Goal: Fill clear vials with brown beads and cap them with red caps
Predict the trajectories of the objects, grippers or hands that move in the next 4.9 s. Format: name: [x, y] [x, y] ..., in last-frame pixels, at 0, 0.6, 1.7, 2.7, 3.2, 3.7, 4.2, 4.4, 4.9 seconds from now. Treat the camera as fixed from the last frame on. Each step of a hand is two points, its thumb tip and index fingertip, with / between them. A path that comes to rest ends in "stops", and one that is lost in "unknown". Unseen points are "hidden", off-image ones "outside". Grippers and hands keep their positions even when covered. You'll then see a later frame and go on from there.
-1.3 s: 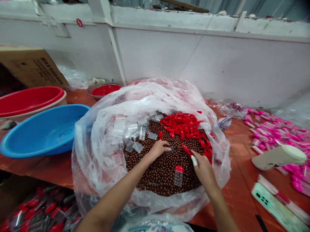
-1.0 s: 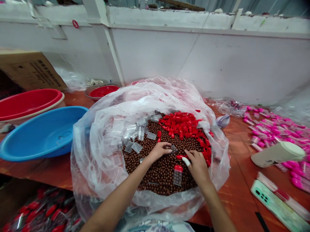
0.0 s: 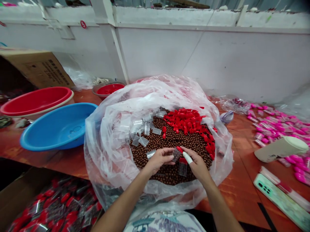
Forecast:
clear plastic vial: [175, 155] [179, 166] [176, 168] [171, 175] [169, 174] [190, 158] [193, 156] stops
red cap: [180, 150] [179, 156] [175, 156] [173, 165] [171, 166] [193, 151] stops
clear plastic vial: [151, 154] [151, 154] [151, 154] [151, 154] [151, 154] [155, 155] [151, 149] [156, 150] [171, 150]
red cap: [164, 130] [164, 130] [164, 130] [164, 130] [164, 130] [164, 130] [164, 130] [171, 133] [195, 146]
left hand: [175, 158]/[176, 150] [179, 167]/[181, 161] [172, 157]/[178, 159] [172, 159]/[178, 169] [172, 161]/[176, 157] [161, 157]/[162, 150] [155, 152]/[156, 150] [156, 146]/[156, 145] [171, 147]/[170, 148]
right hand: [185, 154]/[181, 146] [186, 152]/[184, 145] [174, 173]/[177, 156] [175, 178]/[175, 158] [174, 178]/[172, 162] [190, 163]/[196, 150] [167, 136]/[163, 131] [164, 133]/[161, 128] [196, 142]/[196, 136]

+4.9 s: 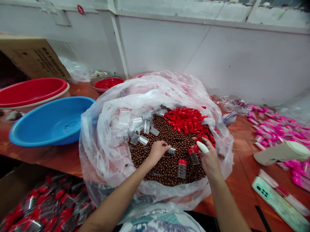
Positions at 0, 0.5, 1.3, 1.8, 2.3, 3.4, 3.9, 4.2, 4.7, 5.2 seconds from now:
clear plastic vial: [171, 151] [176, 148] [180, 159] [180, 163] [179, 165] [169, 168] [168, 166] [173, 169] [172, 172] [199, 159]
red cap: [197, 148] [192, 152] [182, 153] [185, 156] [182, 157] [172, 161] [172, 157] [176, 161] [174, 162] [204, 156]
left hand: [171, 147]/[170, 148] [174, 146]/[172, 147] [178, 159]/[178, 156] [178, 163]/[178, 159] [175, 157]/[180, 162] [169, 154]/[176, 166] [166, 150]/[175, 155] [169, 153]/[179, 160] [172, 157]/[179, 159] [154, 137]/[159, 132]
right hand: [198, 143]/[198, 137] [196, 158]/[192, 151] [177, 167]/[182, 151] [190, 162]/[184, 155] [176, 172]/[181, 155] [174, 157]/[172, 156] [183, 169]/[180, 166] [172, 175]/[180, 154] [172, 175]/[174, 157] [195, 163]/[204, 151]

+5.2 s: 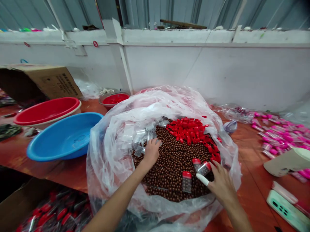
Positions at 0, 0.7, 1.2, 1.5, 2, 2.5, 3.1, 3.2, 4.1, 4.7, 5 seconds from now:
clear plastic vial: [203, 170] [212, 178] stops
red cap: [209, 166] hidden hidden hidden hidden [219, 179] stops
clear plastic vial: [159, 142] [172, 153] [181, 154] [183, 155] [179, 162] [175, 166] [179, 170] [180, 171] [182, 174] [183, 177] [180, 176]
red cap: hidden [188, 140] [202, 147] [205, 156] [194, 158] [189, 163] [181, 160] [182, 160] [184, 162] [181, 164] [179, 165]
left hand: [157, 148]/[163, 143] [174, 156]/[174, 151] [181, 158]/[181, 153] [184, 158]/[183, 153] [179, 165]/[179, 158] [175, 167]/[175, 162] [180, 173]/[180, 166] [181, 174]/[181, 167] [184, 178]/[184, 171] [186, 179]/[187, 172] [184, 181]/[185, 172]
right hand: [200, 175]/[209, 161] [188, 142]/[187, 136] [200, 154]/[202, 144] [204, 165]/[205, 155] [196, 167]/[195, 155] [189, 171]/[189, 158] [186, 171]/[184, 159] [188, 171]/[184, 159] [191, 171]/[188, 163] [195, 177]/[184, 164] [198, 183]/[183, 167]

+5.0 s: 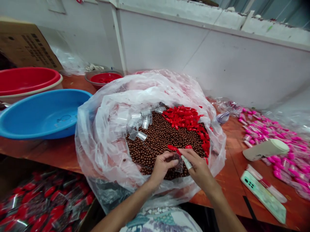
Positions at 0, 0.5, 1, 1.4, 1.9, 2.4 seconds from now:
clear plastic vial: [175, 158] [177, 156] [171, 166] [170, 167] [169, 167] hidden
red cap: [174, 149] [175, 147] [172, 157] [172, 159] [171, 158] hidden
left hand: [178, 162]/[179, 155] [180, 160]/[179, 153] [172, 150]/[177, 156] [172, 152]/[177, 162] [170, 151]/[176, 154] [184, 166]/[182, 152]
right hand: [190, 164]/[178, 150] [180, 162]/[180, 147] [175, 171]/[176, 156] [175, 172]/[174, 154] [186, 170]/[185, 154] [202, 161]/[200, 153]

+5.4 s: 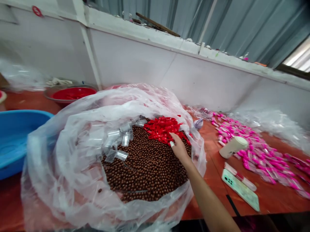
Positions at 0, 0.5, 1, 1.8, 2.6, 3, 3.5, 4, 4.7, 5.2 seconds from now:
clear plastic vial: [122, 155] [120, 155] [134, 168] [150, 164] [159, 158] [150, 166] [154, 170] [157, 171] [157, 176] [150, 180]
red cap: hidden hidden hidden [166, 145] [170, 168] [164, 155] [159, 165] [161, 166] [160, 168] [153, 170]
right hand: [172, 143]/[168, 134] [124, 162]/[121, 154] [144, 172]/[134, 164] [166, 148]/[163, 144] [181, 172]/[172, 162] [165, 159]/[164, 154] [162, 167]/[159, 162] [165, 170]/[161, 163] [158, 181]/[158, 166] [166, 176]/[163, 174]

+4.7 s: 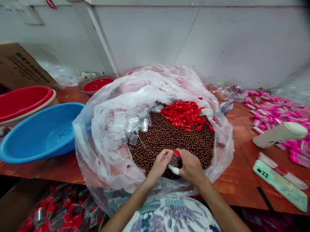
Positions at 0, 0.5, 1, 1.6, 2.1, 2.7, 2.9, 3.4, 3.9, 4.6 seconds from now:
clear plastic vial: [174, 160] [167, 163] [170, 164] [175, 166] [179, 170] stops
red cap: [177, 153] [171, 154] [172, 156] [177, 158] [177, 161] stops
clear plastic vial: [134, 139] [134, 139] [134, 139] [134, 139] [131, 136] [164, 141] [171, 141] [175, 143] [177, 140] [179, 147]
red cap: hidden hidden hidden hidden [189, 129] [187, 136] [186, 135] [186, 135] [189, 137] [184, 142]
left hand: [173, 154]/[176, 154] [166, 149]/[173, 149] [168, 149]/[176, 151] [154, 143]/[157, 141] [135, 141]/[136, 138] [165, 140]/[165, 138] [172, 140]/[170, 137] [175, 141]/[174, 139] [174, 141]/[175, 140] [177, 151]/[177, 145]
right hand: [175, 165]/[175, 151] [183, 161]/[180, 158] [171, 171]/[173, 152] [177, 173]/[178, 155] [192, 137]/[187, 129] [196, 144]/[191, 136] [195, 144]/[190, 135] [191, 139]/[187, 133] [192, 142]/[191, 135] [188, 147]/[185, 139]

